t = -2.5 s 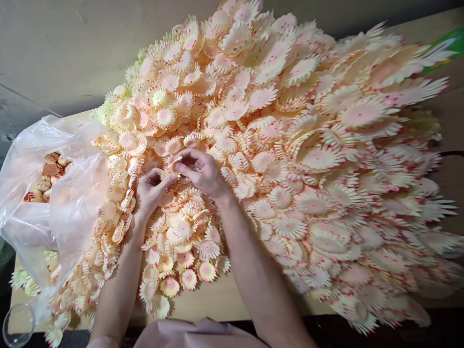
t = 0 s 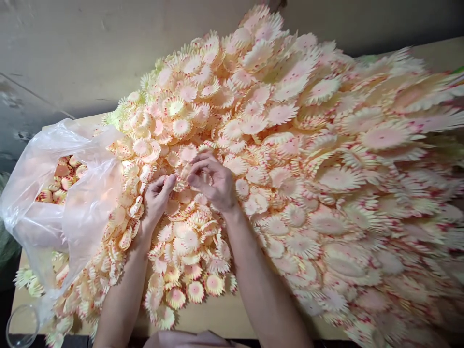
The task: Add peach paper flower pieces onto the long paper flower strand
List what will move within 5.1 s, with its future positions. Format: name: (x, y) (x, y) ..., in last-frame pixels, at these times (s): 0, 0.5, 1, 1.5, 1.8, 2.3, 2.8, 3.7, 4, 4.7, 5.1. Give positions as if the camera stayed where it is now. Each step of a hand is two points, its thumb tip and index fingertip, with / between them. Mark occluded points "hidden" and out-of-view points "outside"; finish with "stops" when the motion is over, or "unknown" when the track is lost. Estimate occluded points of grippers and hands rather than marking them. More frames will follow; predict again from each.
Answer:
left hand: (174, 177)/(170, 194) (187, 181)/(181, 196) (186, 181)/(183, 186) (177, 177)/(174, 192) (181, 179)/(177, 189) (183, 180)/(174, 195) (179, 179)/(168, 197) (174, 177)/(176, 191) (176, 180)/(176, 192) stops
right hand: (186, 177)/(190, 174) (195, 162)/(193, 171) (208, 154)/(213, 162) (177, 190)/(179, 180) (182, 181)/(181, 181) (200, 158)/(195, 172) (211, 151)/(204, 167) (200, 175)/(202, 159) (218, 302)/(206, 301) (247, 295)/(238, 286) (246, 282)/(242, 273)

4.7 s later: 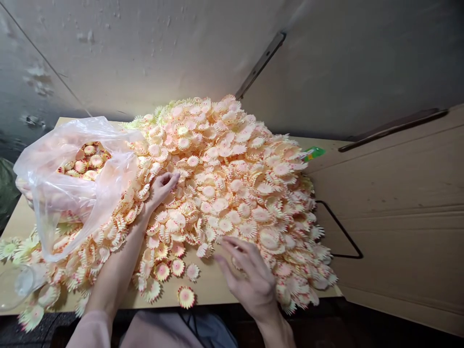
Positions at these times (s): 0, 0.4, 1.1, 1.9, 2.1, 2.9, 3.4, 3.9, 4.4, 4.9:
yellow and pink paper flower stack: (186, 297) (186, 297) (192, 286) (193, 216) (205, 201) (180, 176) (187, 169) (182, 172) (185, 174) (186, 175)
left hand: (180, 175)/(175, 187) (180, 175)/(175, 187) (182, 175)/(176, 187) (181, 176)/(175, 187) (181, 176)/(176, 187) (188, 188)/(183, 171) (183, 178)/(180, 174) (185, 184)/(179, 168) (182, 186)/(181, 172) (185, 186)/(181, 171)
right hand: (220, 256)/(217, 242) (219, 251)/(217, 244) (193, 278)/(193, 280) (198, 221)/(193, 218) (213, 208)/(209, 203) (183, 174)/(186, 175) (187, 171)/(183, 175) (183, 173)/(182, 175) (184, 177)/(186, 174) (188, 172)/(188, 172)

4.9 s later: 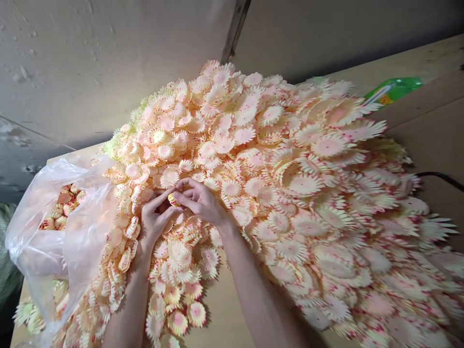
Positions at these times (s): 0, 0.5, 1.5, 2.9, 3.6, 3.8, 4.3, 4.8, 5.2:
yellow and pink paper flower stack: (173, 199) (173, 197) (170, 193) (170, 188) (171, 189) (173, 188) (172, 191) stops
left hand: (180, 208)/(173, 188) (181, 209)/(171, 187) (176, 201)/(171, 186) (171, 196)/(165, 185) (172, 197)/(167, 198) (176, 198)/(170, 191) (177, 201)/(173, 196) (167, 194)/(168, 185) (171, 196)/(170, 186)
right hand: (173, 196)/(178, 191) (171, 199)/(179, 189) (185, 178)/(176, 194) (176, 192)/(173, 185) (174, 193)/(173, 186) (176, 193)/(175, 183) (174, 196)/(177, 189) stops

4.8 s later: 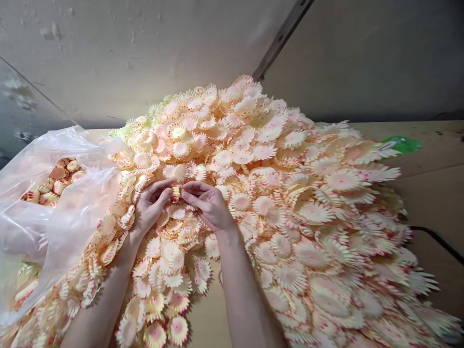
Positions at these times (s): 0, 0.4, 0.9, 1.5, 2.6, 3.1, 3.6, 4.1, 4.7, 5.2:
yellow and pink paper flower stack: (176, 192) (178, 191) (178, 190) (178, 190) (178, 191) (177, 193) (177, 194) (179, 196) (178, 191) (225, 195)
left hand: (174, 191)/(175, 183) (178, 194)/(178, 184) (177, 192)/(177, 184) (176, 192)/(178, 189) (177, 193)/(175, 194) (176, 193)/(175, 195) (172, 189)/(168, 193) (174, 190)/(170, 194) (181, 195)/(169, 195) (157, 178)/(157, 185)
right hand: (183, 196)/(184, 189) (181, 196)/(184, 190) (182, 196)/(183, 190) (184, 193)/(184, 190) (179, 199)/(183, 194) (180, 204)/(184, 195) (185, 204)/(190, 200) (188, 200)/(185, 194) (178, 196)/(183, 192) (221, 194)/(218, 188)

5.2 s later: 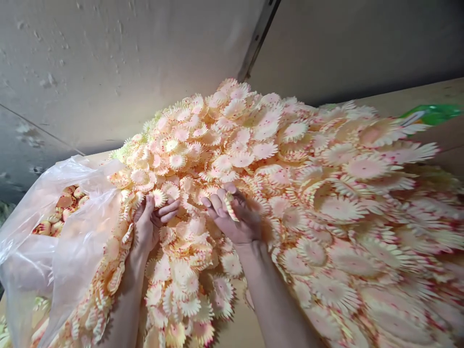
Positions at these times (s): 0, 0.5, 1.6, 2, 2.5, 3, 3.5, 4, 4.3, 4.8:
yellow and pink paper flower stack: (229, 205) (179, 208) (183, 204) (182, 204) (178, 206) (185, 209) (185, 205) (182, 203) stops
left hand: (157, 196)/(160, 201) (176, 209)/(173, 211) (182, 207)/(179, 208) (183, 209)/(179, 211) (183, 210)/(178, 211) (182, 212)/(176, 212) (183, 210)/(180, 209) (183, 210)/(179, 215) (180, 207)/(176, 210) (183, 211)/(179, 208)
right hand: (224, 205)/(222, 197) (187, 208)/(194, 198) (180, 210)/(184, 209) (183, 204)/(185, 212) (180, 204)/(183, 209) (224, 178)/(213, 190) (187, 204)/(191, 199) (182, 207)/(187, 198) (182, 203)/(183, 205) (181, 202)/(183, 206)

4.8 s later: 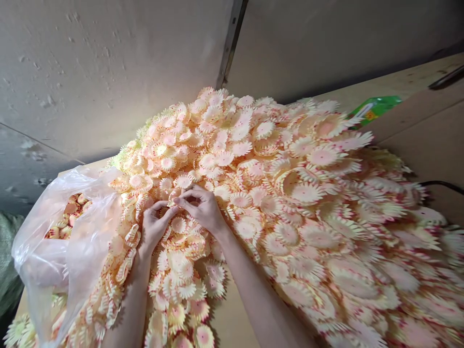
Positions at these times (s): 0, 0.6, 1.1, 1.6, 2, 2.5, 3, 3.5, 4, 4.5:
yellow and pink paper flower stack: (174, 200) (177, 198) (174, 198) (172, 200) (173, 198) (174, 199) (184, 210) (175, 198) stops
left hand: (177, 208)/(174, 206) (174, 205)/(171, 204) (174, 205)/(169, 197) (175, 205)/(171, 204) (177, 208)/(172, 207) (179, 208)/(174, 211) (183, 214)/(177, 216) (175, 206)/(172, 204) stops
right hand: (174, 200)/(177, 203) (186, 191)/(187, 192) (176, 200)/(181, 191) (174, 200)/(174, 200) (176, 195)/(179, 202) (175, 196)/(180, 203) (203, 175)/(200, 192) (176, 199)/(181, 191) (176, 203)/(177, 192) (177, 197)/(182, 189)

